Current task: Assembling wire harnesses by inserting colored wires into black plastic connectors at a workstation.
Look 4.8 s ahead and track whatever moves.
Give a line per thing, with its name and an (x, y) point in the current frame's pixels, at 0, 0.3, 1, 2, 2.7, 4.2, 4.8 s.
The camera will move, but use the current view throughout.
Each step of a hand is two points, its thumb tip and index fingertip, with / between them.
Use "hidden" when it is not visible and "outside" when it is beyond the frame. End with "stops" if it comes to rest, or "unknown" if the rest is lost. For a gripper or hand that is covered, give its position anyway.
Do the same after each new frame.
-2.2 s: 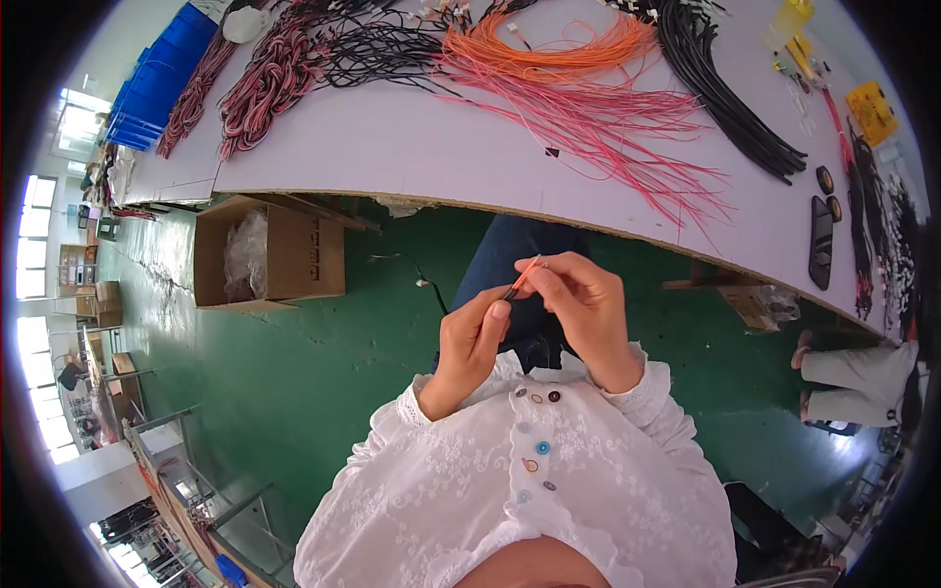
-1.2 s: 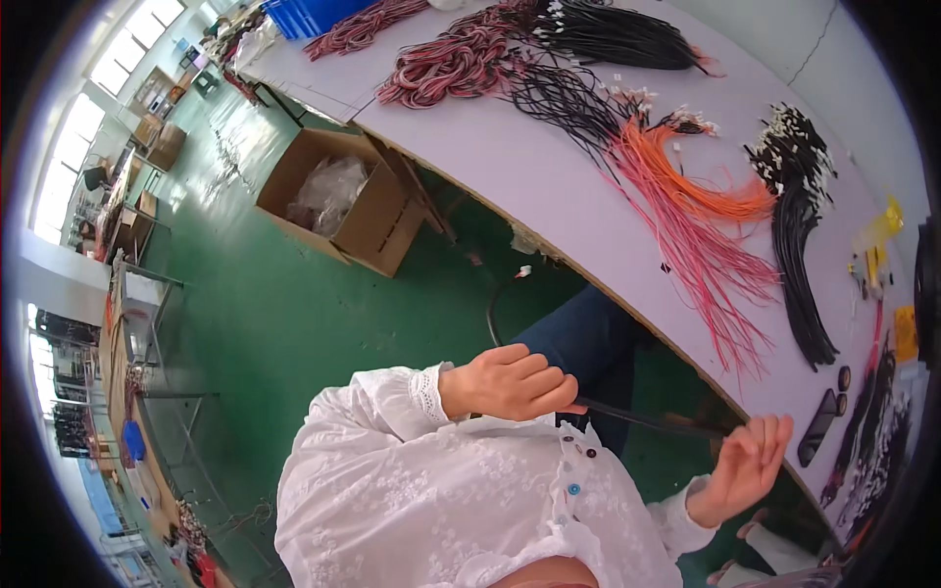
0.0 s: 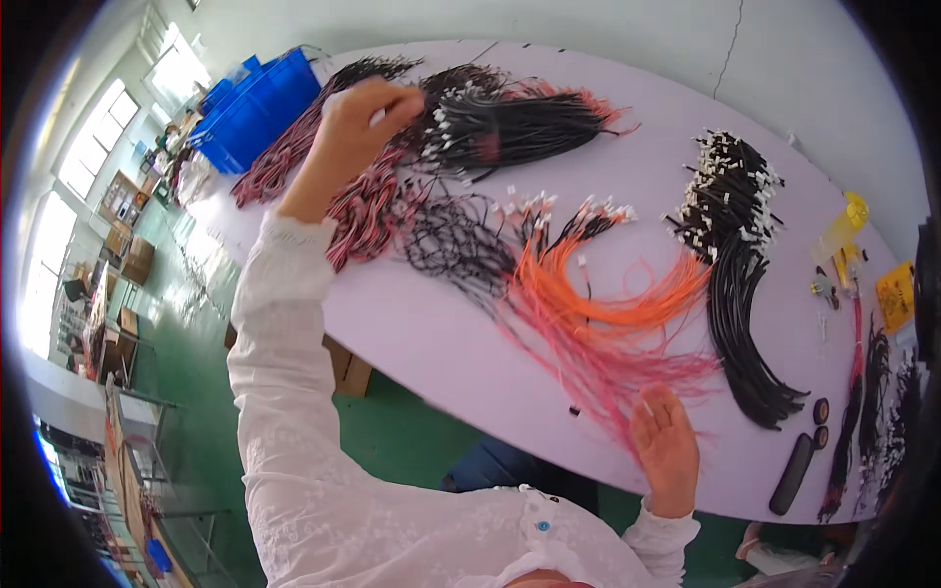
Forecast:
black sleeved wire harness: (493, 110) (549, 105) hidden hidden hidden hidden hidden
orange wire with white connector: hidden hidden hidden (494, 468) (445, 471) (498, 488) (482, 475)
left hand: (414, 114)/(415, 107) (514, 97)/(515, 90) (516, 246)/(532, 244) (447, 503)/(451, 502) (354, 501)/(357, 509) (474, 294)/(478, 283) (464, 432)/(465, 422)
right hand: (682, 409)/(665, 389) (694, 408)/(676, 396) (666, 471)/(647, 466) (562, 390)/(544, 387) (559, 397)/(545, 395) (556, 461)/(540, 465) (516, 421)/(499, 421)

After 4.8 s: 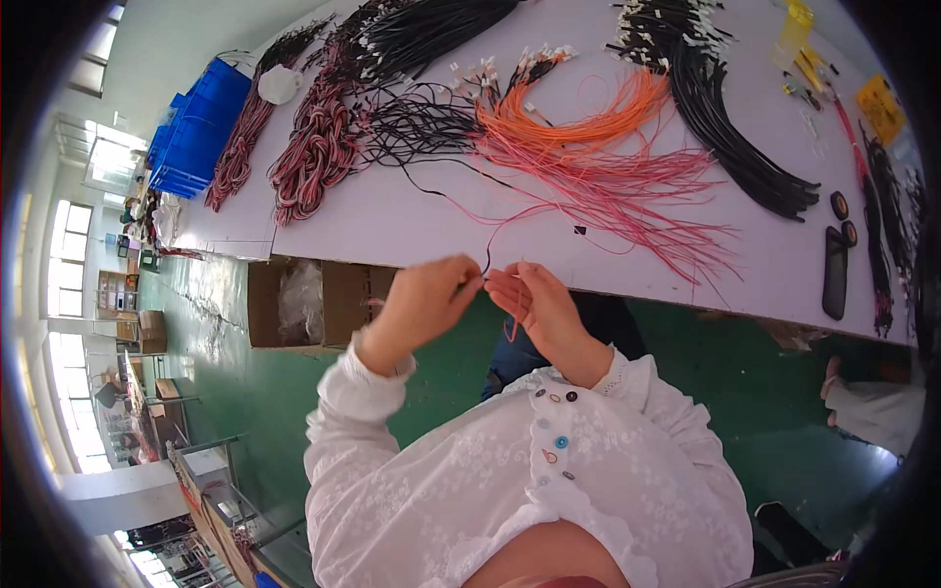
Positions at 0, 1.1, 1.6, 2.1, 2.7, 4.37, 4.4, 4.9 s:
orange wire with white connector: (513, 332) (561, 348) (570, 352) (611, 361) (606, 381) (613, 361) (613, 361) (620, 364)
pink wire with black end: (507, 223) (533, 361) (533, 372) (612, 368) (600, 373) (613, 354) (613, 354) (615, 369)
left hand: (476, 285)/(473, 274) (429, 397)/(428, 395) (413, 406)/(414, 407) (641, 290)/(655, 272) (638, 273)/(652, 262) (632, 319)/(639, 308) (633, 319)/(640, 309) (640, 329)/(650, 325)
right hand: (526, 262)/(510, 269) (648, 303)/(635, 300) (651, 303)/(637, 302) (681, 295)/(669, 298) (648, 311)/(634, 325) (638, 339)/(629, 327) (638, 339)/(630, 328) (647, 344)/(637, 339)

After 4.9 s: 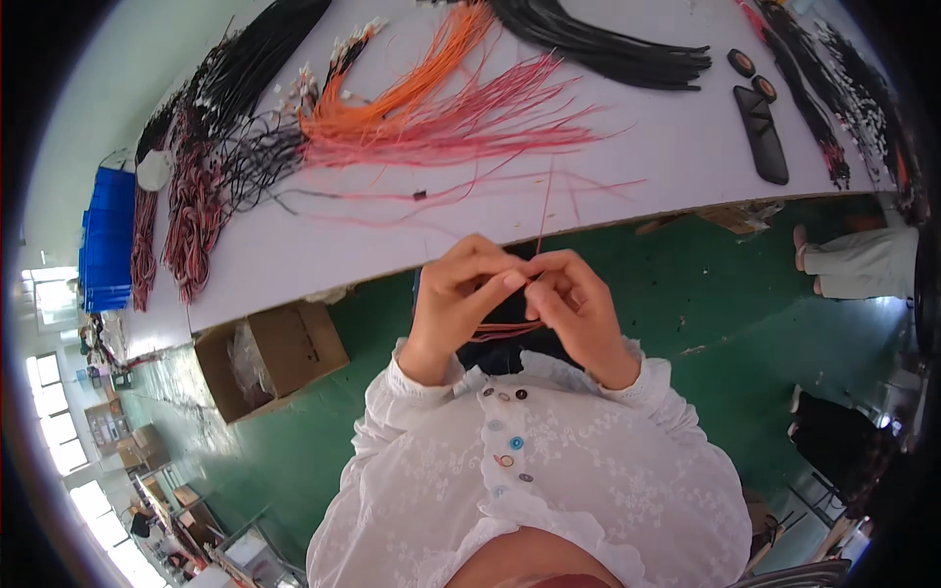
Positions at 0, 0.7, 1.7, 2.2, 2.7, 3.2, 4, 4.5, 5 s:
orange wire with white connector: (504, 328) (597, 299) (553, 311) (416, 361) (426, 379) (430, 398) (486, 406) (498, 415) (412, 378)
pink wire with black end: (500, 335) (579, 295) (535, 313) (407, 409) (419, 406) (423, 411) hidden hidden hidden
black sleeve tube cable: hidden (605, 33) (443, 193) (365, 379) (391, 383) (409, 397) (322, 449) (318, 439) hidden
left hand: (514, 280)/(525, 271) (675, 74)/(680, 65) (333, 85)/(392, 42) (349, 399)/(373, 357) (372, 398)/(390, 362) (394, 407)/(404, 379) (402, 408)/(383, 411) (411, 412)/(397, 409) (396, 389)/(388, 386)
right hand: (529, 294)/(515, 291) (688, 246)/(680, 238) (658, 230)/(647, 226) (451, 356)/(440, 354) (474, 366)/(447, 375) (469, 379)/(439, 389) (400, 358)/(380, 310) (433, 364)/(425, 331) (435, 378)/(429, 368)

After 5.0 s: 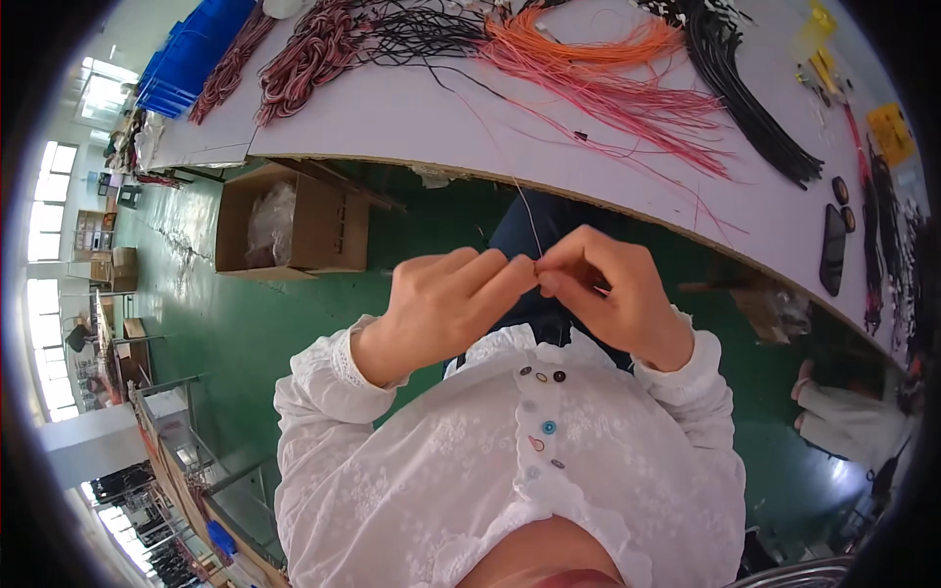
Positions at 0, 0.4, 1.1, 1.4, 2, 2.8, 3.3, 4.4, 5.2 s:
orange wire with white connector: (537, 270) (537, 244) (545, 238) (544, 228) (544, 230) (554, 234) (560, 239) hidden hidden
black sleeve tube cable: hidden hidden hidden hidden hidden hidden hidden (549, 219) (435, 348)
left hand: (507, 277)/(508, 267) (493, 252)/(488, 241) (511, 246)/(513, 237) (502, 240)/(502, 227) (510, 238)/(508, 227) (519, 245)/(534, 214) (524, 248)/(541, 223) (517, 231)/(527, 218) (303, 279)/(312, 276)
right hand: (561, 279)/(558, 268) (585, 254)/(585, 245) (571, 244)/(569, 229) (589, 238)/(587, 228) (581, 243)/(579, 224) (579, 237)/(582, 227) (589, 252)/(597, 235) (576, 225)/(576, 196) (569, 268)/(550, 251)

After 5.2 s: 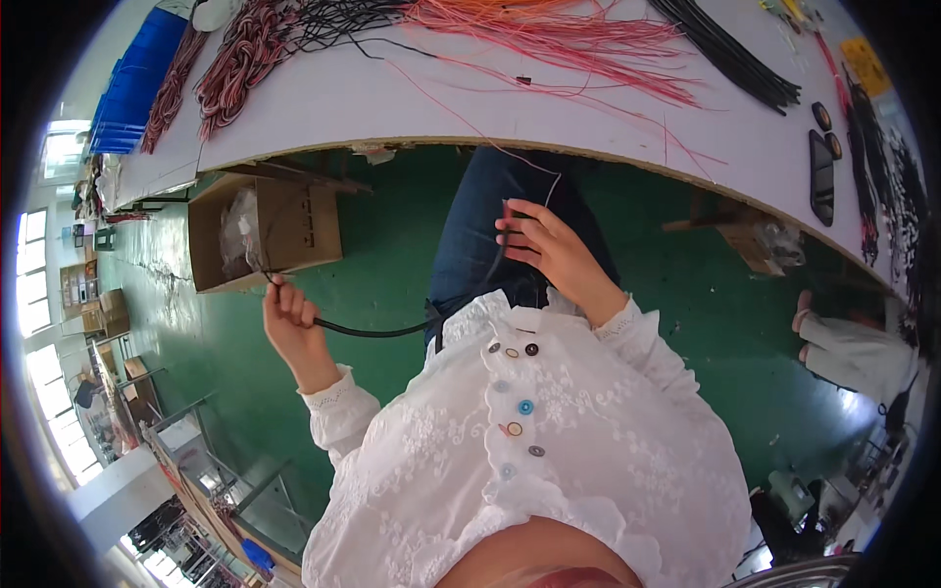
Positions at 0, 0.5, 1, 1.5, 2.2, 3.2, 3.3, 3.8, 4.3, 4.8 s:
orange wire with white connector: hidden (539, 233) (596, 235) (685, 243) (566, 74) hidden hidden hidden hidden hidden
black sleeve tube cable: (404, 331) (435, 325) (539, 276) (551, 262) (378, 81) hidden hidden hidden hidden hidden
pink wire with black end: (463, 121) (463, 121) (463, 121) (463, 121) (463, 121) (463, 121) (463, 121) (528, 130) (572, 240) (590, 251)
left hand: (264, 284)/(272, 280) (311, 293)/(314, 290) (518, 298)/(522, 277) (519, 281)/(495, 276) (252, 109)/(254, 90) (335, 39)/(348, 28) (343, 60)/(358, 48) (434, 150)/(447, 127) (407, 275)/(408, 270) (562, 178)/(582, 162)
right hand: (533, 223)/(512, 208) (536, 238)/(505, 230) (575, 226)/(549, 241) (770, 209)/(758, 207) (661, 88)/(636, 79) (674, 90)/(652, 92) (667, 97)/(643, 98) (550, 88)/(499, 86) (771, 195)/(744, 182) (693, 171)/(650, 197)

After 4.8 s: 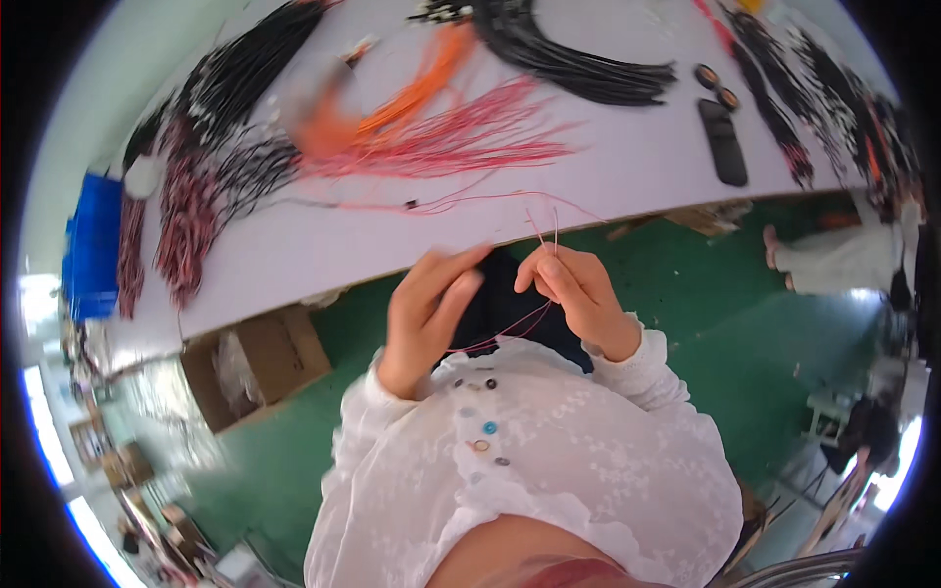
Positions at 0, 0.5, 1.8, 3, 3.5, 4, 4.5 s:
pink wire with black end: (515, 326) (497, 280) (464, 286) (458, 296) (413, 275) (430, 261) (458, 291)
orange wire with white connector: hidden hidden hidden (293, 107) (401, 295) (429, 308) (461, 331)
left hand: (461, 291)/(473, 269) (487, 210)/(500, 205) (298, 111)/(304, 103) (266, 80)/(265, 71) (380, 367)/(378, 355) (375, 408)/(372, 395) (421, 235)/(427, 218)
right hand: (555, 253)/(532, 283) (510, 236)/(502, 236) (532, 210)/(528, 220) (499, 220)/(493, 231) (417, 167)/(407, 175) (433, 186)/(427, 197) (474, 252)/(469, 258)

